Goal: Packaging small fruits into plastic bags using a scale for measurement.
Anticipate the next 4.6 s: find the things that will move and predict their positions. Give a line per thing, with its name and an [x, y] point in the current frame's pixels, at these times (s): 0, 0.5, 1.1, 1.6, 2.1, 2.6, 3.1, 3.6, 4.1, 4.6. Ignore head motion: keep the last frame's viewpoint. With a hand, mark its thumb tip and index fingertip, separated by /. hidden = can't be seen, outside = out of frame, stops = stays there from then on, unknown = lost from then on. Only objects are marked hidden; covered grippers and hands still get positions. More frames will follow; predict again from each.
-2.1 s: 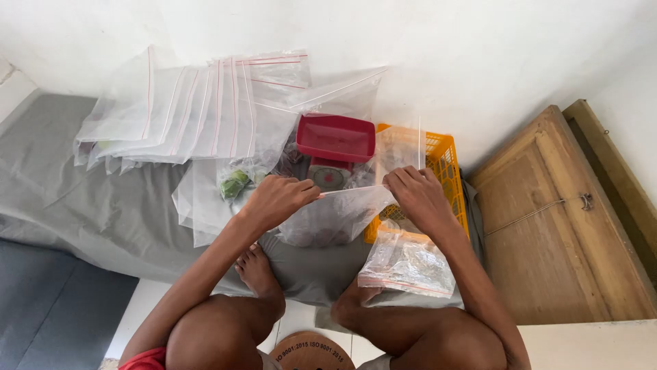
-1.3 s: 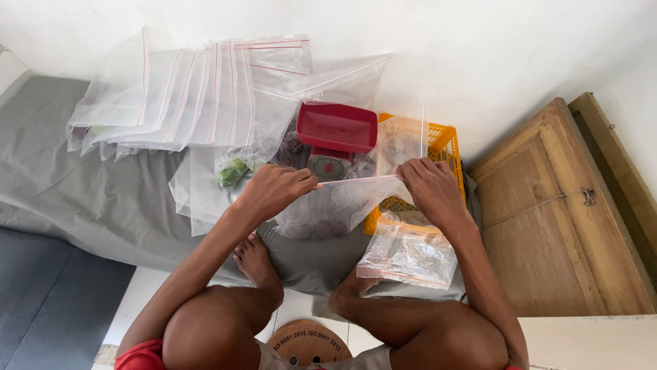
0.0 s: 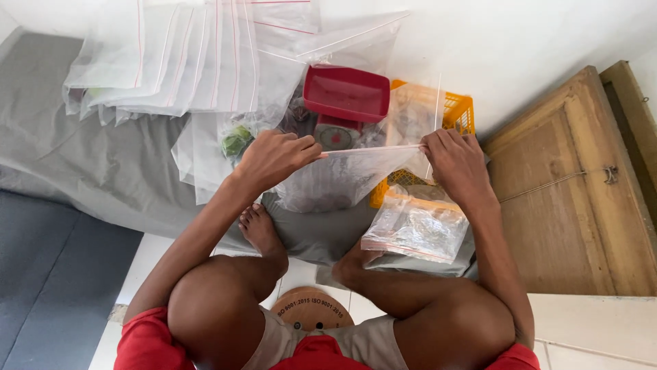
left hand: [318, 155]/[308, 155] [334, 154]/[320, 157] [311, 147]/[311, 139] [334, 157]/[334, 155] [339, 158]/[333, 162] [338, 157]/[327, 162] [335, 161]/[328, 163] [335, 158]/[325, 165] [338, 160]/[326, 167] [340, 161]/[327, 164]
right hand: [426, 150]/[430, 148] [369, 168]/[369, 151] [379, 161]/[384, 156] [341, 161]/[345, 156] [343, 162]/[350, 165] stops

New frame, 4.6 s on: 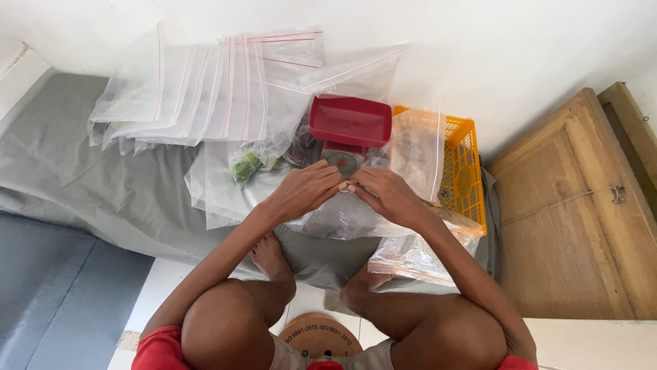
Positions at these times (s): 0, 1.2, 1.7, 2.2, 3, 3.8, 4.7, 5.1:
left hand: [345, 187]/[332, 189] [346, 194]/[337, 195] [345, 193]/[349, 188] [343, 191]/[327, 196] [346, 191]/[334, 194] [344, 191]/[330, 193] [344, 188]/[325, 192] [341, 185]/[322, 190]
right hand: [350, 189]/[354, 192] [354, 196]/[357, 196] [356, 195]/[358, 192] [360, 192]/[361, 191] [360, 191]/[359, 193] [354, 189]/[355, 191] [364, 187]/[366, 188] [368, 184]/[369, 186]

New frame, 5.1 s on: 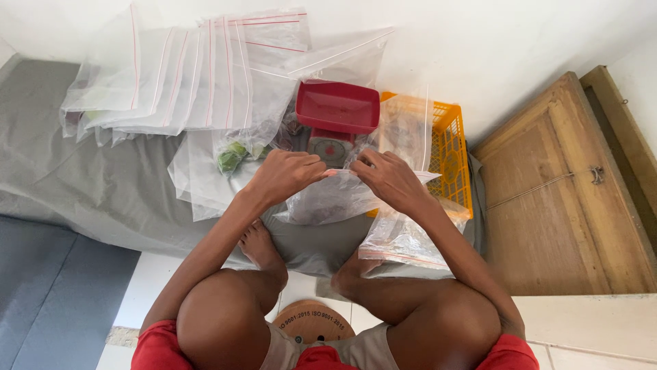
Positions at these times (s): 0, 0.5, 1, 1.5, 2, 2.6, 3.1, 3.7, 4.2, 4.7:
clear zip bag with a few brown fruits: [331, 198] [332, 203] [330, 203] [331, 200] [332, 191] [327, 192] [334, 185] [328, 184] stops
left hand: [330, 172]/[311, 177] [344, 183]/[329, 166] [335, 177]/[324, 180] [324, 173]/[317, 177] [326, 163]/[317, 164] [317, 163]/[295, 163] [318, 151]/[293, 154] [314, 151]/[287, 154] [306, 147]/[279, 151] [295, 148]/[279, 150]
right hand: [358, 171]/[359, 172] [357, 172]/[354, 174] [356, 173]/[351, 173] [361, 168]/[361, 170] [385, 163]/[388, 163] [384, 172]/[391, 171] [388, 165]/[396, 160] [395, 166]/[402, 162] [398, 162]/[408, 160] [396, 157]/[408, 156]

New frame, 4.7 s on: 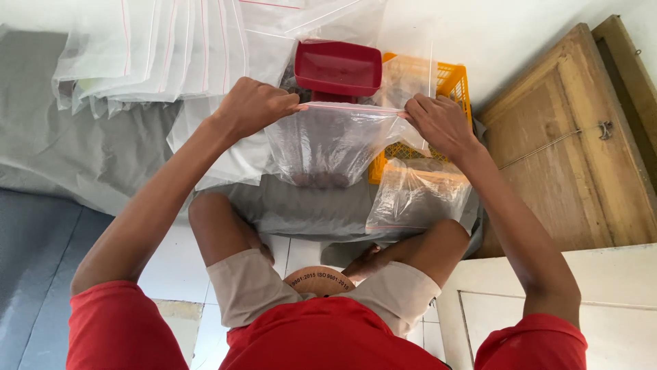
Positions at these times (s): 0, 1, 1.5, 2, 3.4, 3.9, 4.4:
clear zip bag with a few brown fruits: [331, 142] [330, 152] [66, 109] hidden [80, 39] stops
clear zip bag with purplish produce: [403, 80] [403, 80] [403, 80] [403, 80] [403, 80] [409, 98] [397, 72]
left hand: [298, 107]/[281, 110] [315, 124]/[326, 118] [25, 9]/[1, 27] outside [304, 187]/[305, 187] [341, 182]/[344, 177] [403, 137]/[410, 125]
right hand: [400, 115]/[413, 113] [398, 134]/[415, 128] [382, 118]/[392, 112] [375, 159]/[378, 147] [410, 154]/[415, 161] [406, 140]/[407, 151] [400, 92]/[386, 91]

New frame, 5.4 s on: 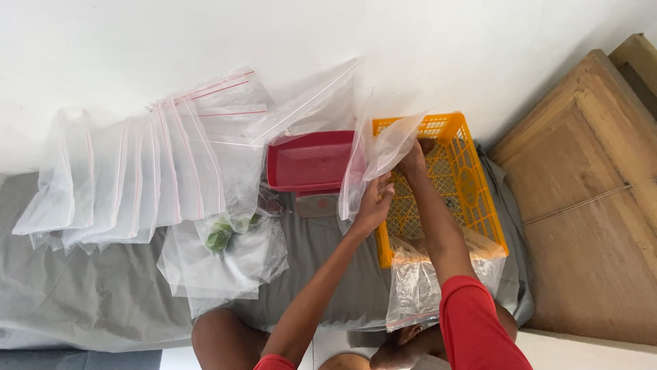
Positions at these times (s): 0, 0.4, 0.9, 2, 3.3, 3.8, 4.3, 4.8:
clear zip bag with purplish produce: [370, 161] [367, 165] [380, 178] stops
small round brown fruit: hidden hidden [400, 213] [354, 249] [290, 156] [294, 155] stops
left hand: [391, 188]/[383, 167] [385, 191]/[374, 170] [409, 217]/[403, 187] [372, 250]/[368, 231] [292, 166]/[289, 144] [283, 158]/[297, 137] [276, 151]/[285, 139] [298, 184]/[299, 180]
right hand: [395, 157]/[388, 137] [396, 160]/[395, 142] [407, 206]/[407, 204] [412, 222]/[397, 227] [446, 235]/[431, 231] [416, 212]/[425, 197] [392, 187]/[397, 174] [385, 206]/[385, 192]

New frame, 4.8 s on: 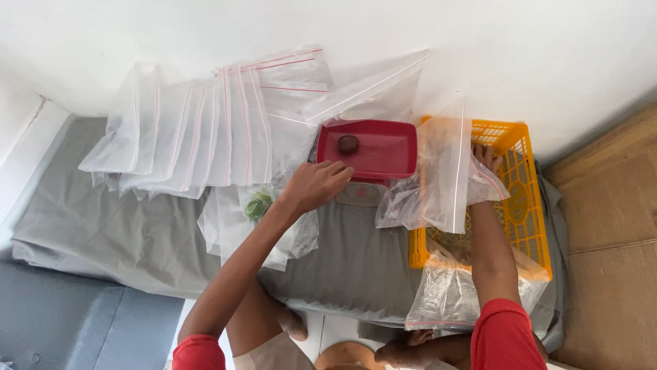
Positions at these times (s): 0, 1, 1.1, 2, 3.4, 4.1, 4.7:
small round brown fruit: hidden [523, 170] [544, 170] [400, 207] [375, 148] [380, 150] [380, 150]
small round brown fruit: [474, 156] [474, 156] [474, 156] [474, 156] [474, 156] [479, 156] [516, 139]
left hand: [346, 177]/[348, 174] [393, 205]/[406, 195] [401, 214]/[412, 201] [401, 225]/[406, 193] [373, 159]/[376, 138] [378, 139]/[381, 127] [388, 164]/[392, 145]
right hand: [425, 213]/[426, 199] [515, 182]/[523, 162] [531, 168]/[551, 164] [396, 213]/[403, 198] [483, 168]/[487, 152] [481, 163]/[492, 147] [530, 129]/[526, 141]

